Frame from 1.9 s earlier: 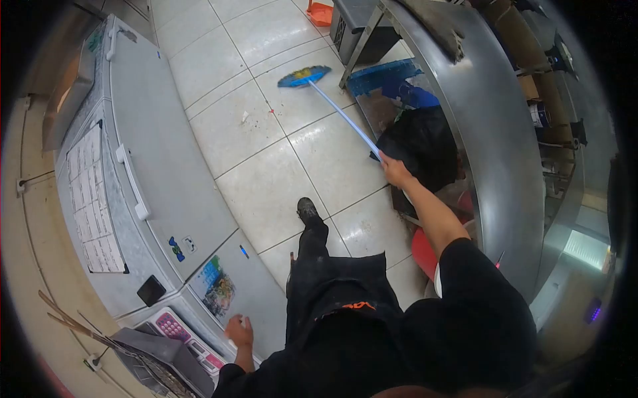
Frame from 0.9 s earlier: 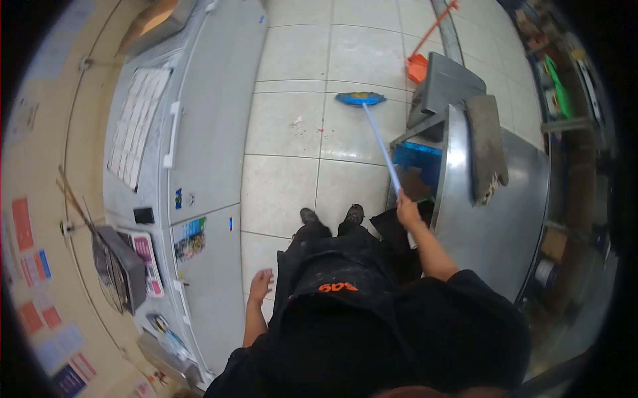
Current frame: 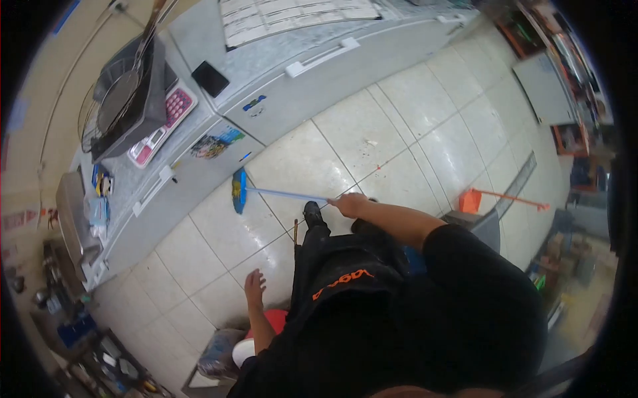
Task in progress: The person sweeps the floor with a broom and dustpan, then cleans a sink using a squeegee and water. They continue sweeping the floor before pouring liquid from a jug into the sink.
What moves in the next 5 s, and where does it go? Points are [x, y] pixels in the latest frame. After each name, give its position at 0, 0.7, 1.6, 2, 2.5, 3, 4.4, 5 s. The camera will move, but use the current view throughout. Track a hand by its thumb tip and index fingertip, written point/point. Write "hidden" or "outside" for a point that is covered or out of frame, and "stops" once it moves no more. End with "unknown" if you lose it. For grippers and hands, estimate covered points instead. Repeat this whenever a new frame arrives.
blue broom with long handle: [282, 194] [391, 137] [393, 144] [465, 147] [472, 134] [387, 139] [372, 110] [458, 117]
left hand: [258, 274]/[259, 272] [342, 264]/[343, 264] [350, 256]/[347, 256] [349, 222]/[345, 222] [333, 206]/[330, 207] [372, 247]/[368, 249] [425, 233]/[419, 233] [415, 223]/[413, 222]
right hand: [344, 207]/[330, 201] [456, 158]/[444, 150] [454, 164]/[439, 156] [523, 164]/[510, 157] [535, 153]/[524, 146] [432, 158]/[419, 152] [422, 121]/[407, 118] [516, 138]/[506, 129]

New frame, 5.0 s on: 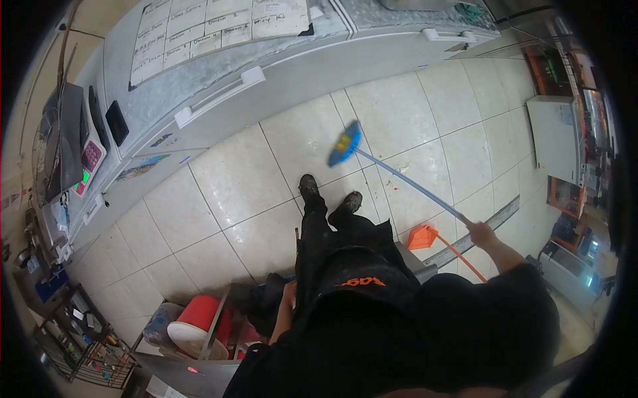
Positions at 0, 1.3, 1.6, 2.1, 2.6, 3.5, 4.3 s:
blue broom with long handle: [403, 177] [464, 186] [480, 186] [430, 129] [487, 200] [504, 200] [529, 102]
left hand: [303, 285]/[305, 281] [331, 211]/[327, 213] [354, 183]/[351, 181] [347, 214]/[340, 212] [358, 194]/[351, 193] [396, 111]/[389, 113] [502, 84]/[495, 83]
right hand: [472, 229]/[462, 212] [508, 238]/[502, 223] [518, 247]/[515, 234] [460, 187]/[454, 171] [512, 256]/[511, 242] [519, 251]/[516, 241] [531, 133]/[528, 126]

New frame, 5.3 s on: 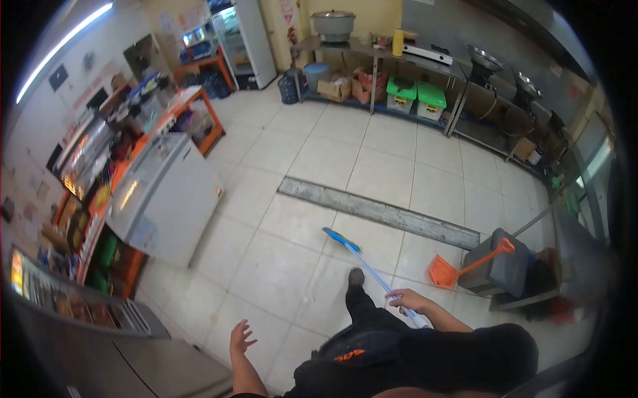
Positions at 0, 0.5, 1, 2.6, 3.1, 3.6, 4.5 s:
blue broom with long handle: [380, 281] [379, 153] [358, 140] [289, 61] [287, 59] [280, 56] [271, 58]
left hand: [245, 322]/[245, 321] [301, 264]/[298, 267] [267, 193]/[267, 196] [243, 63]/[242, 68] [267, 60]/[265, 65] [271, 58]/[271, 63] [265, 15]/[263, 17]
right hand: [391, 301]/[389, 293] [388, 146]/[389, 147] [353, 138]/[356, 143] [285, 63]/[287, 64] [283, 59]/[285, 60] [272, 50]/[273, 54] [258, 56]/[260, 60]

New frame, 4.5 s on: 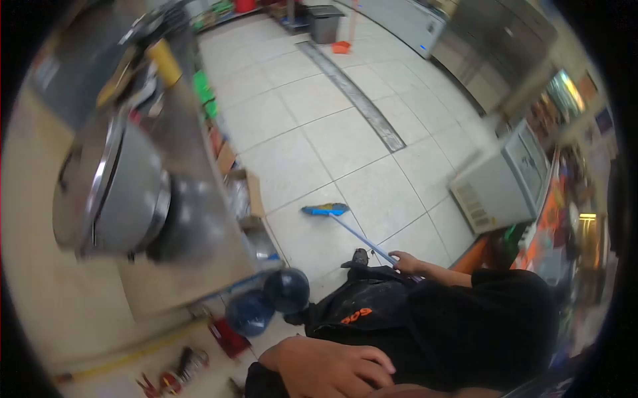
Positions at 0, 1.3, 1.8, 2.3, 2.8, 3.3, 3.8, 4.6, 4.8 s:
blue broom with long handle: [359, 237] [458, 141] [456, 95] [467, 93] [484, 100] [514, 83] [518, 76] [515, 97] [512, 85]
left hand: outside [465, 23]/[476, 38] [493, 39]/[495, 47] [484, 21]/[486, 29] [499, 33]/[500, 40] [515, 78]/[517, 77] [517, 62]/[516, 62] [516, 79]/[515, 79] [517, 69]/[516, 69]
right hand: [394, 267]/[390, 256] [480, 168]/[477, 165] [473, 113]/[470, 112] [489, 114]/[487, 113] [491, 115]/[492, 114] [512, 80]/[509, 81] [512, 79]/[512, 80] [506, 99]/[507, 100] [502, 82]/[502, 84]

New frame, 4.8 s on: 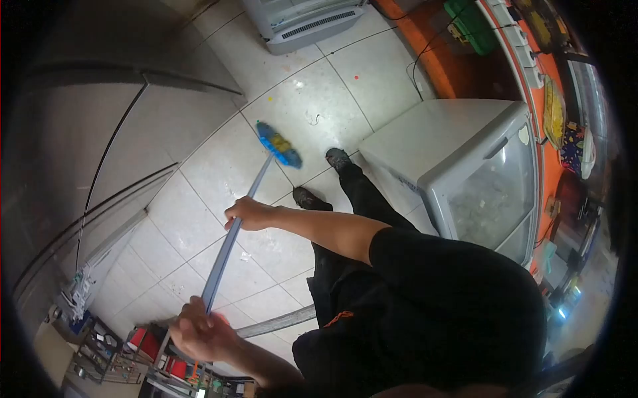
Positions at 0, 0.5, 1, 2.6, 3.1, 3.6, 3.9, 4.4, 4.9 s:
blue broom with long handle: [242, 210] [323, 175] [214, 273] [255, 157] [269, 155] [248, 169] [266, 137] [253, 132] [253, 142]
left hand: [177, 322]/[193, 337] [279, 233]/[281, 245] [180, 352]/[194, 360] [158, 309]/[174, 314] [198, 262]/[208, 269] [161, 308]/[170, 304] [200, 241]/[212, 246] [179, 238]/[191, 249] [146, 250]/[160, 264]
right hand: [228, 226]/[236, 222] [324, 168]/[329, 166] [215, 278]/[219, 275] [254, 186]/[248, 187] [258, 183]/[258, 182] [236, 211]/[237, 207] [267, 153]/[267, 151] [250, 155]/[251, 152] [242, 169]/[242, 167]

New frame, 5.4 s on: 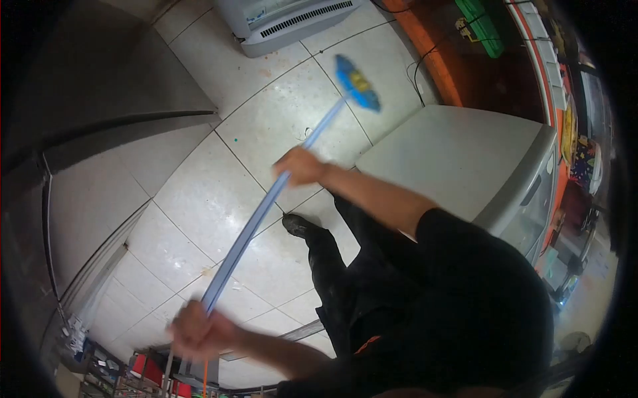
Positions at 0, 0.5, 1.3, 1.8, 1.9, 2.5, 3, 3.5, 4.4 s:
blue broom with long handle: [290, 169] [267, 226] [231, 329] [294, 254] [247, 295] [224, 348] [196, 311] outside [163, 386]

